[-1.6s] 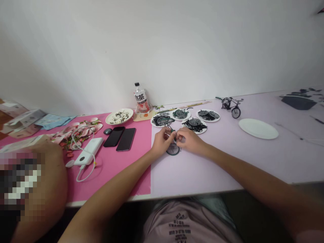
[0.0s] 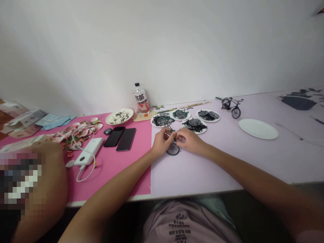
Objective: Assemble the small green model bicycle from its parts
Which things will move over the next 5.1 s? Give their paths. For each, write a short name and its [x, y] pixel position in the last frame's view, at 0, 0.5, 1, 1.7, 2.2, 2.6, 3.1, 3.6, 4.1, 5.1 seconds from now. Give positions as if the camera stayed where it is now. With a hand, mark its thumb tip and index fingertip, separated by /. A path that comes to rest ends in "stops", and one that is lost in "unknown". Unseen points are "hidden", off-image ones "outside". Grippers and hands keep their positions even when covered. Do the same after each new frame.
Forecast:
green model bicycle frame: [170, 129] [169, 129] [169, 129] [169, 129] [169, 129] [169, 128] [168, 127] [167, 125] [165, 123] [167, 125]
left hand: [176, 133]/[172, 133] [175, 131]/[170, 131] [175, 131]/[170, 131] [175, 131]/[170, 130] [174, 130]/[170, 130] [177, 134]/[172, 130] [175, 131]/[170, 128] [169, 127]/[164, 124] [166, 126]/[162, 123] [170, 129]/[166, 125]
right hand: [179, 141]/[179, 141] [179, 137]/[178, 140] [179, 137]/[180, 139] [179, 136]/[180, 138] [179, 134]/[179, 133] [178, 134]/[178, 134] [178, 135]/[176, 136] [183, 128]/[180, 130] [173, 158]/[168, 148] [172, 147]/[170, 144]

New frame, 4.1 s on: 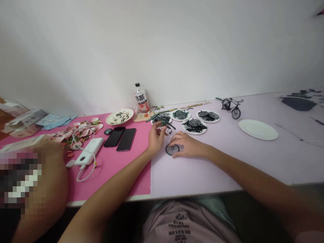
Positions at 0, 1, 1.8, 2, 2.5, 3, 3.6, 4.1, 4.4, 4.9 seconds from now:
green model bicycle frame: [165, 123] [167, 125] [167, 128] [168, 128] [169, 128] stops
small black spoked wheel: [173, 149] [175, 143] [177, 129] [176, 131] [178, 133] [179, 132] stops
left hand: [166, 126]/[162, 123] [170, 129]/[166, 126] [174, 132]/[169, 131] [174, 131]/[169, 131] [174, 132]/[169, 132] [173, 131]/[168, 130] [173, 130]/[168, 129] [176, 134]/[170, 128] [176, 133]/[170, 131] [175, 134]/[174, 136]
right hand: [173, 159]/[168, 148] [172, 147]/[169, 144] [178, 129]/[176, 129] [178, 131]/[175, 132] [176, 134]/[174, 131] [178, 132]/[179, 131] [176, 134]/[177, 132] [178, 132]/[180, 131] [178, 130]/[181, 130] [176, 132]/[177, 131]

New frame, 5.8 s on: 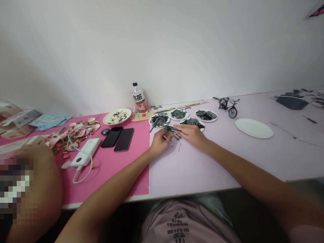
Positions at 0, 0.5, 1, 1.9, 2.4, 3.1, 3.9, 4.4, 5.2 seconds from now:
right hand: [177, 132]/[171, 128] [177, 132]/[174, 130] [177, 134]/[178, 133] [176, 135]/[177, 134] [175, 137]/[174, 134] [175, 133]/[176, 132] [175, 133]/[177, 132] [174, 134]/[174, 132] [173, 137]/[171, 129]

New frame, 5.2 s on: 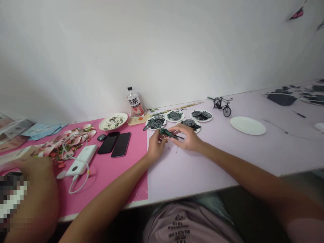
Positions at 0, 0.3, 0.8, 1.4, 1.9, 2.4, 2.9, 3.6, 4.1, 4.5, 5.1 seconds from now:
green model bicycle frame: [165, 132] [165, 132] [171, 124] [169, 127] [167, 128] [167, 129] [167, 130] stops
left hand: [169, 136]/[165, 136] [169, 138]/[166, 138] [169, 135]/[165, 132] [166, 131]/[166, 135] [166, 132]/[166, 134] [169, 134]/[168, 131] stops
right hand: [170, 140]/[167, 132] [170, 140]/[167, 133] [174, 132]/[174, 129] [173, 132]/[173, 127] [174, 135]/[170, 139] [172, 137]/[171, 140] [172, 138]/[172, 140] [170, 139]/[169, 140] stops

